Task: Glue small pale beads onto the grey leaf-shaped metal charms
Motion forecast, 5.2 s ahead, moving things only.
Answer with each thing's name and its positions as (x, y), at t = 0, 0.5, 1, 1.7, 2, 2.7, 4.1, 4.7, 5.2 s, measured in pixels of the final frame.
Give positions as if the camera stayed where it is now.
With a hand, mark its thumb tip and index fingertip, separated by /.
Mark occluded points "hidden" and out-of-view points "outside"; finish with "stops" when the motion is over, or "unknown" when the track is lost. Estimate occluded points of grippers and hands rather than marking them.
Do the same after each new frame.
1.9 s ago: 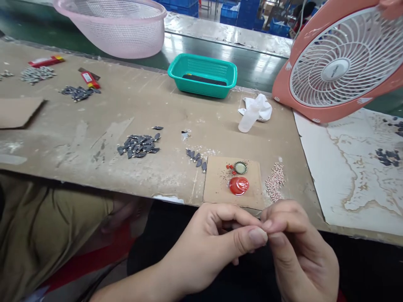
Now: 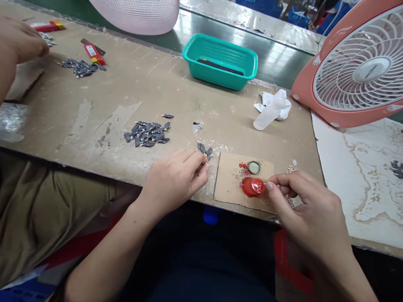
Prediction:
grey leaf-shaped metal charm: hidden hidden hidden (259, 218) (259, 220) (255, 218) (258, 229) (267, 234) (152, 127)
small pale bead: (263, 184) (264, 185) (265, 185) (272, 217) (264, 218) (259, 217) hidden hidden hidden
left hand: (203, 164)/(202, 168) (206, 169)/(203, 171) (204, 170)/(205, 171) (266, 225)/(253, 216) (273, 231)/(259, 221) (276, 234)/(262, 221) (262, 231)/(259, 243) (277, 231)/(255, 238) (168, 139)/(157, 130)
right hand: (270, 185)/(269, 191) (271, 186)/(272, 192) (272, 186)/(273, 192) (275, 215)/(272, 219) (268, 218)/(267, 225) (261, 220)/(261, 222) (267, 231)/(265, 233) (288, 229)/(280, 223) (307, 208)/(305, 208)

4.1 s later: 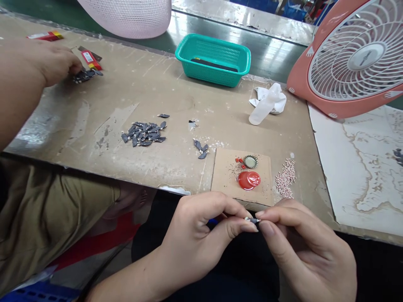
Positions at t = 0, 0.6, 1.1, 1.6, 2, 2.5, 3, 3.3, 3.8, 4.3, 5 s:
grey leaf-shaped metal charm: (253, 221) (261, 225) (148, 127) (152, 112) stops
small pale bead: hidden hidden hidden (292, 177) (308, 193) (271, 228) (276, 199) (260, 180) (260, 177) (260, 177) (282, 181)
left hand: (255, 222)/(252, 233) (267, 219)/(249, 229) (162, 137)/(151, 129) unknown
right hand: (261, 222)/(258, 223) (281, 219)/(273, 214) (305, 200)/(304, 201) (295, 180)/(291, 181) (313, 195)/(305, 196) (271, 234)/(269, 236) (277, 202)/(273, 202) (267, 182)/(264, 184) (264, 179)/(265, 183) (263, 178)/(264, 183) (284, 182)/(281, 184)

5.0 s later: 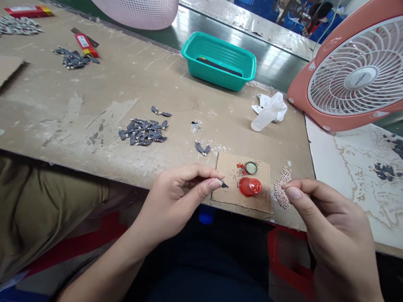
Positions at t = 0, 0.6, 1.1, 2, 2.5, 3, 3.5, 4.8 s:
grey leaf-shaped metal charm: (224, 185) (264, 219) (265, 219) (262, 225) (269, 224) (272, 226) (267, 216) (255, 217)
small pale bead: (284, 190) (286, 222) (267, 220) (263, 224) (273, 223) (272, 230) hidden (251, 215)
left hand: (219, 182)/(223, 182) (258, 214)/(267, 216) (263, 220)/(274, 219) (261, 224)/(274, 225) (269, 229)/(293, 229) (257, 224)/(297, 233) (257, 223)/(286, 236) (249, 220)/(273, 190)
right hand: (287, 191)/(283, 192) (289, 220)/(286, 221) (271, 222)/(270, 225) (263, 228)/(264, 228) (272, 221)/(272, 221) (272, 227)/(278, 226) (276, 229)/(285, 226) (255, 220)/(254, 218)

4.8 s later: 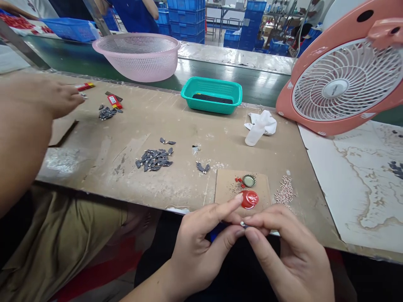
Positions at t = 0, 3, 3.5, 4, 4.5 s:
grey leaf-shaped metal charm: (246, 225) (239, 278) (228, 275) (179, 170) (175, 157)
small pale bead: (242, 223) (248, 265) (237, 258) hidden hidden
left hand: (243, 229)/(252, 198) (237, 286)/(255, 211) (226, 270)/(247, 205) (175, 172)/(166, 149) (164, 138)/(153, 117)

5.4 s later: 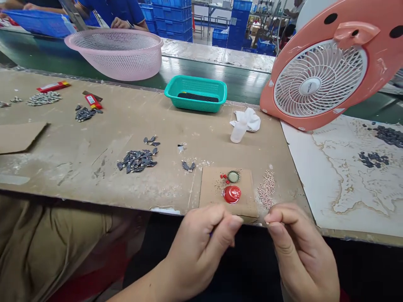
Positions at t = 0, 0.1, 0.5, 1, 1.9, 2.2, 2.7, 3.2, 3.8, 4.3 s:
grey leaf-shaped metal charm: hidden hidden hidden hidden hidden hidden (180, 173) (182, 177) (180, 177) (199, 192)
small pale bead: (268, 223) (261, 226) (248, 227) (252, 220) (254, 197) (252, 195) (242, 192) (242, 191) (241, 192) (256, 193)
left hand: (238, 217)/(233, 247) (254, 223)/(246, 231) (249, 219)/(235, 199) (220, 199)/(219, 193) (179, 167)/(179, 173) (185, 173)/(187, 170) (177, 175)/(181, 175) (179, 179)/(185, 175) (177, 178)/(185, 170) (198, 196)/(199, 185)
right hand: (272, 224)/(267, 228) (268, 228)/(264, 233) (255, 229)/(250, 231) (259, 222)/(255, 224) (257, 200)/(255, 198) (256, 199)/(253, 198) (247, 192)/(246, 194) (246, 192)/(244, 194) (245, 193)/(244, 194) (257, 193)/(255, 192)

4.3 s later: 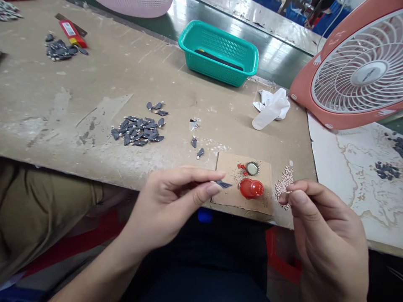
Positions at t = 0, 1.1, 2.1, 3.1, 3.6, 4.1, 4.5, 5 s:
grey leaf-shaped metal charm: (224, 184) (268, 225) (263, 227) (272, 242) (219, 183) (183, 144) (162, 120) (162, 120)
small pale bead: (288, 192) (271, 222) hidden hidden hidden hidden hidden hidden
small pale bead: hidden hidden hidden hidden hidden hidden (291, 188) (314, 202)
left hand: (219, 186)/(227, 175) (275, 233)/(290, 226) (261, 230)/(269, 200) (255, 236)/(287, 241) unknown
right hand: (289, 192)/(285, 190) (274, 222)/(272, 225) (269, 225)/(267, 232) (273, 239)/(277, 242) (300, 204)/(299, 195) (291, 189)/(286, 188) (299, 191)/(291, 192) (318, 208)/(313, 204)

